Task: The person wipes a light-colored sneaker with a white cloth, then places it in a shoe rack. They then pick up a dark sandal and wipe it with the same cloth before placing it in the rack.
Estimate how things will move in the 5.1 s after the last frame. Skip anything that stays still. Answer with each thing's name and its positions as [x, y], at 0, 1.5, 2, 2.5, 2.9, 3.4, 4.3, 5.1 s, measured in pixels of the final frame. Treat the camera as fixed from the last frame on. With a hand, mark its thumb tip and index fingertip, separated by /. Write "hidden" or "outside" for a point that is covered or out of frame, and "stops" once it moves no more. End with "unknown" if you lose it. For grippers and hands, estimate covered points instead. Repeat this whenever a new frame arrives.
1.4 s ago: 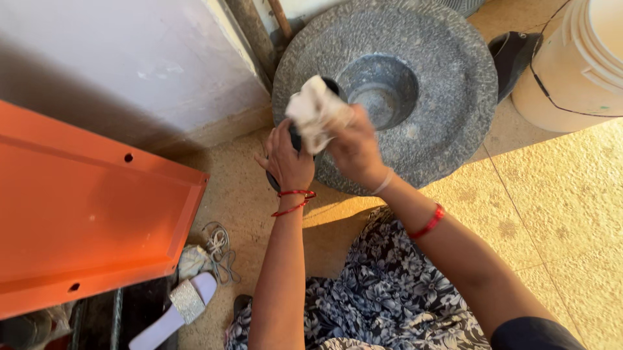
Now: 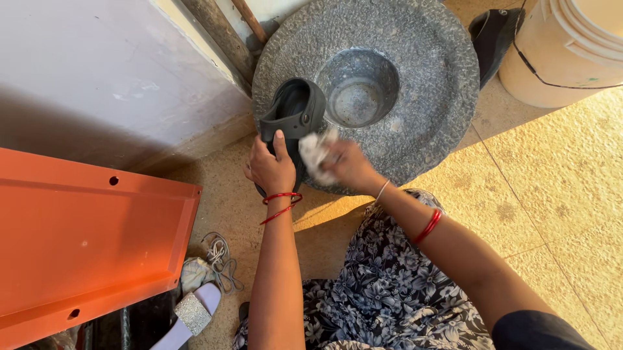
dark grey sandal: [289, 131] [282, 133] [274, 131] [278, 129] [281, 126] [284, 129] [283, 131] [296, 129]
white cloth: [319, 156] [305, 164] [307, 117] [320, 126] [313, 131] [316, 156] [329, 86] [313, 165]
left hand: [278, 132]/[267, 135] [271, 136]/[259, 137] [292, 141]/[272, 138] [290, 143]/[274, 140] [291, 135]/[277, 135] [302, 152]/[278, 140] [300, 152]/[278, 140] [269, 170]/[268, 167]
right hand: [324, 161]/[317, 149] [304, 178]/[300, 170] [304, 140]/[302, 123] [322, 138]/[321, 133] [306, 155]/[308, 136] [327, 170]/[320, 160] [329, 106]/[329, 89] [315, 167]/[308, 154]

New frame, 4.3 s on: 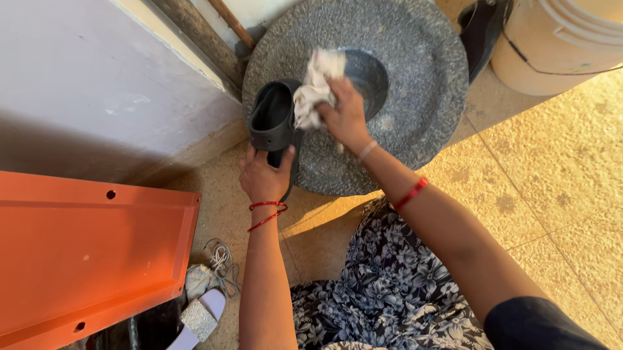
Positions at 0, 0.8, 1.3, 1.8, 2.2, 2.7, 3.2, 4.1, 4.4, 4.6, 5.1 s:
dark grey sandal: [274, 134] [289, 132] [285, 135] [315, 117] [304, 123] [241, 182] [187, 253] [156, 338] outside outside [160, 345]
white cloth: [317, 87] [305, 168] [294, 206] [264, 152] [287, 181] [268, 228] [261, 235] stops
left hand: [293, 154]/[271, 144] [263, 174]/[263, 171] [263, 181]/[275, 186] [298, 171]/[286, 162] [290, 180]/[269, 166] [198, 224]/[195, 218] [150, 301]/[152, 294] outside outside outside [180, 342]/[190, 343]
right hand: [319, 107]/[318, 90] [308, 169]/[300, 157] [299, 200]/[300, 196] [278, 175]/[264, 161] [299, 186]/[288, 182] [284, 225]/[268, 221] [245, 202]/[248, 199] [189, 311]/[188, 281] [175, 327]/[185, 295] [169, 339]/[186, 306] [184, 330]/[198, 301]

